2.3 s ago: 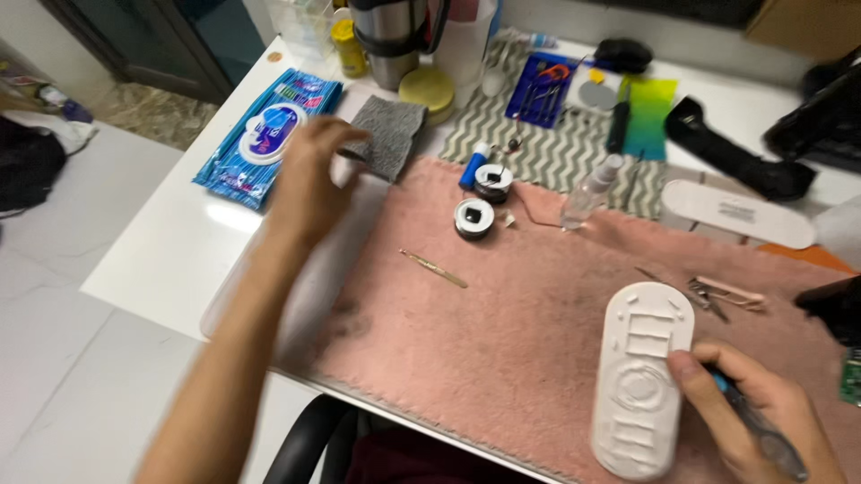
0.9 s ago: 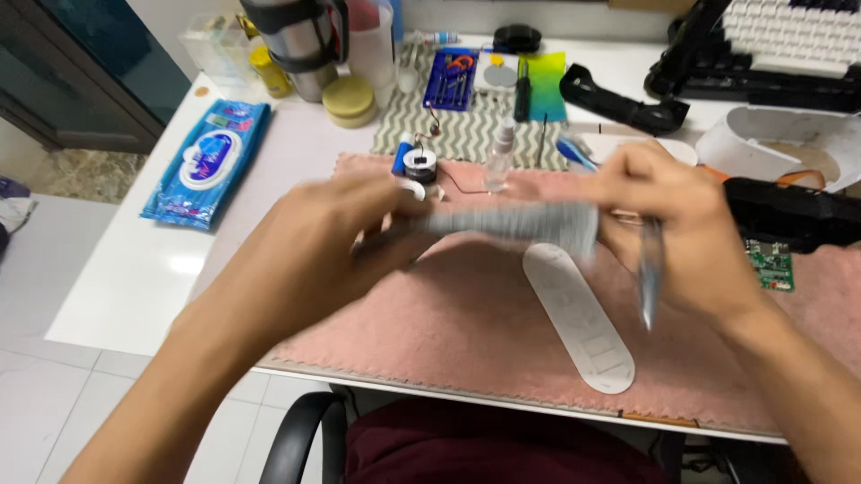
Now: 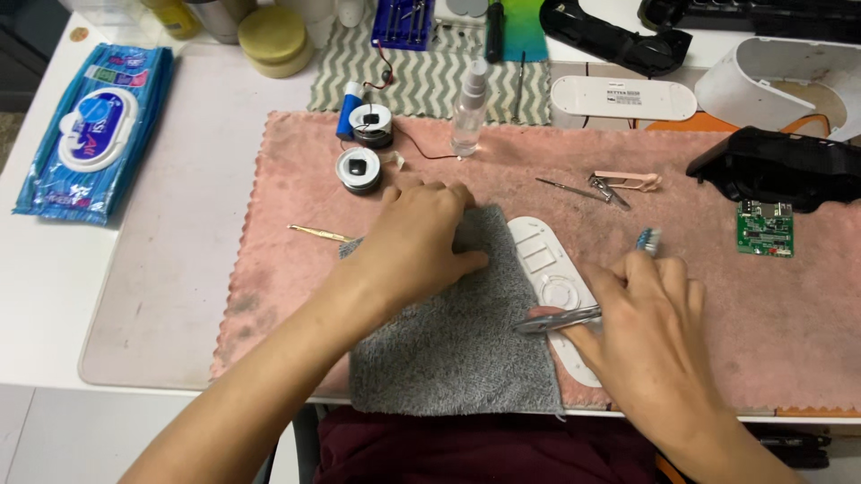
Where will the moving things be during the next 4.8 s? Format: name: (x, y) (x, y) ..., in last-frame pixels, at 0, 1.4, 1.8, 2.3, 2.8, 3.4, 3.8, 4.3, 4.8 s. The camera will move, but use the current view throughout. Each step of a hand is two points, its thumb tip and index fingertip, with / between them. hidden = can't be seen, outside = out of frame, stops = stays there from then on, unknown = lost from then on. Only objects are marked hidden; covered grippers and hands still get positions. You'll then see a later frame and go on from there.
gray cloth: (451, 323) (449, 324) (471, 311) (461, 297) (460, 329) (440, 329) (403, 316) (419, 323) (418, 325)
blue and gray toothbrush: (592, 302) (584, 314) (746, 326) (524, 288) (622, 245) (503, 248) (479, 279) (500, 262) (473, 271)
white oval button panel: (560, 296) (560, 328) (659, 328) (469, 319) (450, 292) (437, 300) (429, 305) (419, 310) (430, 313)
left hand: (482, 264)/(467, 212) (503, 206)/(497, 208) (537, 208)/(529, 199) (430, 219)/(441, 185) (395, 235)/(405, 210) (378, 350)/(386, 326) (426, 379)/(416, 319) (452, 389)/(428, 330) (497, 395)/(438, 317)
right hand: (558, 330)/(586, 275) (529, 355)/(580, 310) (672, 324)/(704, 337) (468, 313)/(497, 313) (580, 231)/(561, 214) (447, 279)/(443, 273) (422, 292)/(432, 287) (445, 270)/(440, 263) (418, 283)/(409, 273)

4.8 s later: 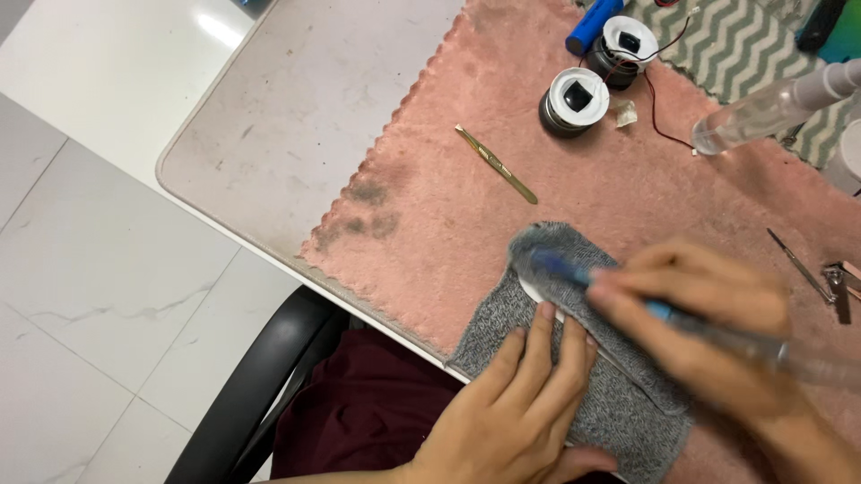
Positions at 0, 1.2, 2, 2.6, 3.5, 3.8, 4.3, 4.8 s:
gray cloth: (579, 343) (580, 347) (586, 347) (577, 348) (582, 350) (583, 351) (589, 359) (591, 359)
blue and gray toothbrush: (693, 325) (681, 363) (706, 335) (692, 358) (708, 355) (706, 369) (738, 355) (786, 368)
white oval button panel: (572, 320) (569, 322) (583, 316) (587, 316) (592, 316) (579, 327) (608, 325) (601, 326)
left hand: (624, 466)/(585, 335) outside/(590, 338) (623, 473)/(593, 339) stops
right hand: (595, 290)/(591, 273) (597, 295)/(595, 291) (607, 272)/(610, 271) (595, 326)/(592, 312) (615, 302)/(618, 306) (607, 331)/(608, 323) (653, 312)/(654, 310) (725, 355)/(715, 325)

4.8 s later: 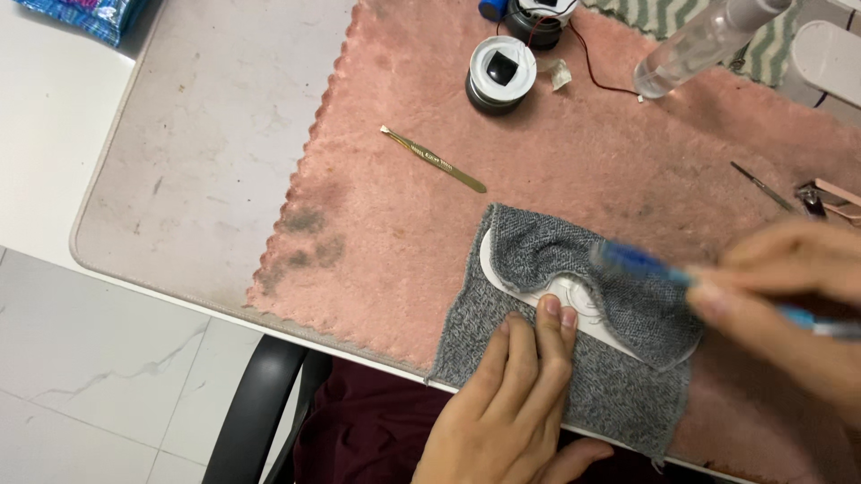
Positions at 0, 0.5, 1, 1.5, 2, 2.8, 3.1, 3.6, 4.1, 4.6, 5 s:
gray cloth: (572, 336) (569, 333) (567, 328) (561, 331) (563, 330) (581, 335) (581, 329) (587, 326) (593, 321) (581, 326) (600, 328)
blue and gray toothbrush: (767, 307) (712, 296) (698, 328) (698, 314) (688, 321) (765, 256) (720, 279) (693, 284) (669, 259) (789, 303) (785, 286)
white oval button panel: (576, 298) (576, 306) hidden hidden hidden (593, 287) (584, 318) (571, 308) (575, 310) (566, 297) (605, 286)
left hand: (624, 447)/(571, 316) (622, 443)/(569, 317) (621, 446)/(569, 322) (619, 443)/(569, 322) (615, 434)/(561, 323) (623, 443)/(572, 314) (630, 443)/(579, 310) (626, 448)/(575, 313) (633, 452)/(574, 318) (626, 449)/(571, 311) (534, 319)/(588, 255)
right hand: (704, 303)/(689, 275) (610, 274)/(610, 266) (589, 305)/(590, 297) (605, 303)/(595, 292) (586, 313)/(587, 299) (659, 219)/(661, 202) (607, 261)/(604, 243) (591, 250)/(589, 241) (571, 238)/(571, 230) (731, 296)/(711, 260) (680, 256)/(682, 247)

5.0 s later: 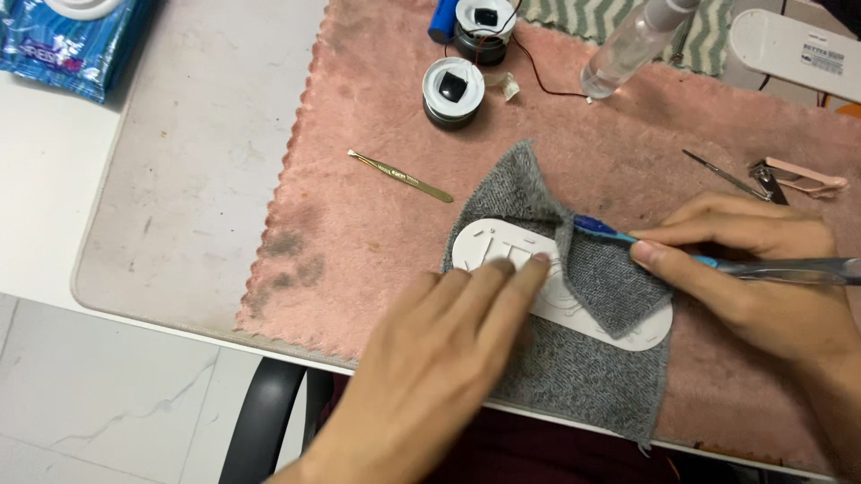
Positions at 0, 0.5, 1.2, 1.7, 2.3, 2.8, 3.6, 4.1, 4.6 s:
gray cloth: (565, 323) (561, 323) (549, 327) (542, 329) (548, 333) (549, 333) (552, 335) (565, 332) (571, 328)
blue and gray toothbrush: (733, 266) (698, 288) (687, 333) (702, 344) (713, 342) (714, 346) (785, 335) (782, 330) (789, 356)
white oval button panel: (558, 282) (556, 296) hidden hidden hidden hidden (567, 292) (576, 291) (576, 291)
left hand: (498, 320)/(540, 255) (521, 303)/(506, 262) (512, 294)/(476, 269) (504, 300)/(487, 274) (512, 300)/(499, 270) (503, 302)/(511, 249) (533, 258)/(592, 200) (568, 315)/(542, 298) (563, 328)/(562, 310)
right hand: (637, 247)/(639, 238) (595, 280)/(600, 270) (596, 337)/(598, 328) (612, 352)/(611, 335) (626, 348)/(620, 335) (628, 352)/(613, 330) (726, 324)/(708, 304) (716, 311)/(702, 298) (686, 342)/(672, 325)

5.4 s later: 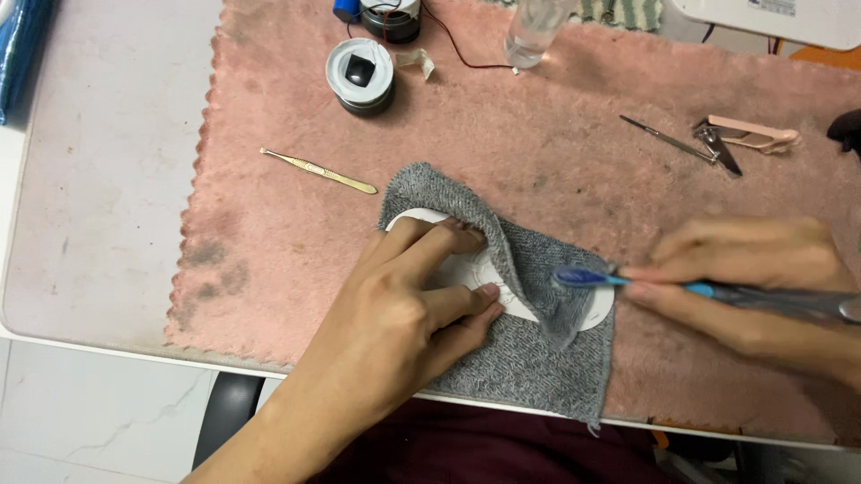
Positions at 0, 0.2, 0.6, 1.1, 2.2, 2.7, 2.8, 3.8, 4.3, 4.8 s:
gray cloth: (511, 302) (515, 303) (507, 303) (509, 312) (501, 301) (502, 302) (501, 302) (504, 304) (505, 294) (516, 273)
blue and gray toothbrush: (720, 293) (697, 315) (686, 340) (742, 343) (751, 315) (731, 327) (747, 311) (766, 316) (729, 288) (785, 212)
white oval button panel: (495, 276) (483, 274) (474, 278) (496, 282) (502, 269) (498, 271) (497, 270) (503, 267) (514, 266) (517, 263)
left hand: (501, 308)/(482, 308) (503, 306)/(474, 313) (497, 307)/(467, 316) (503, 304)/(474, 313) (507, 300)/(490, 302) (507, 298)/(480, 307) (504, 297)/(477, 309) (508, 298)/(483, 304) (506, 308)/(516, 228) (488, 309)/(508, 207)
right hand: (620, 292)/(621, 284) (604, 318)/(601, 302) (609, 345)/(599, 339) (663, 349)/(647, 335) (656, 324)/(646, 301) (637, 329)/(640, 325) (652, 319)/(642, 306) (661, 306)/(652, 294) (621, 297)/(601, 274) (706, 197)/(689, 171)

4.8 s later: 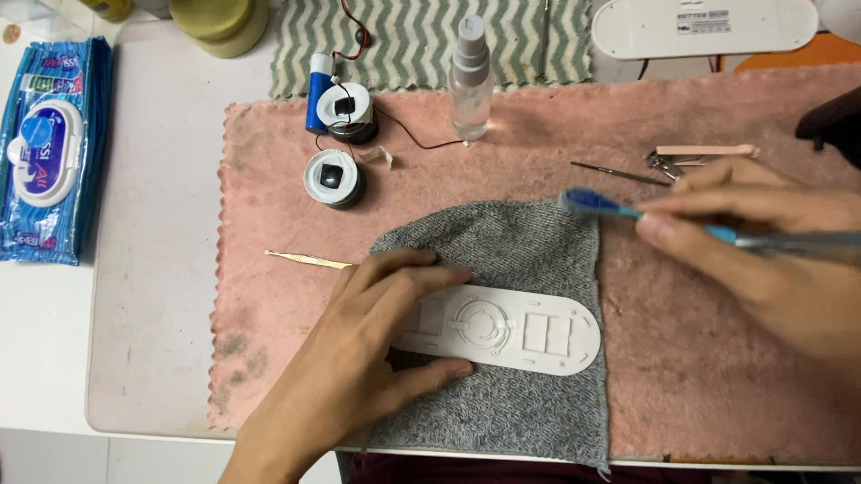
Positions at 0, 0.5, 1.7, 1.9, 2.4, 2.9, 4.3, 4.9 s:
blue and gray toothbrush: (733, 238) (721, 275) (698, 279) (703, 281) (688, 271) stops
white oval button panel: (482, 324) (484, 321) (488, 312) (515, 311) (649, 372) outside (698, 21) (702, 31)
white oval panel with label: (704, 26) (704, 26) (704, 26) (704, 26) (704, 26) (704, 26) (438, 308) (415, 300)
left hand: (465, 369)/(463, 276) (407, 368)/(393, 271) (378, 349)/(378, 306) (401, 352)/(400, 307) (538, 464)/(548, 441) (627, 182)/(658, 147) (396, 316)/(411, 312) (383, 326)/(388, 319)
right hand: (657, 231)/(640, 207) (653, 279)/(668, 254) (775, 276)/(765, 242) (769, 280)/(763, 261) (666, 465)/(650, 359) (858, 320)/outside (709, 71)/outside outside

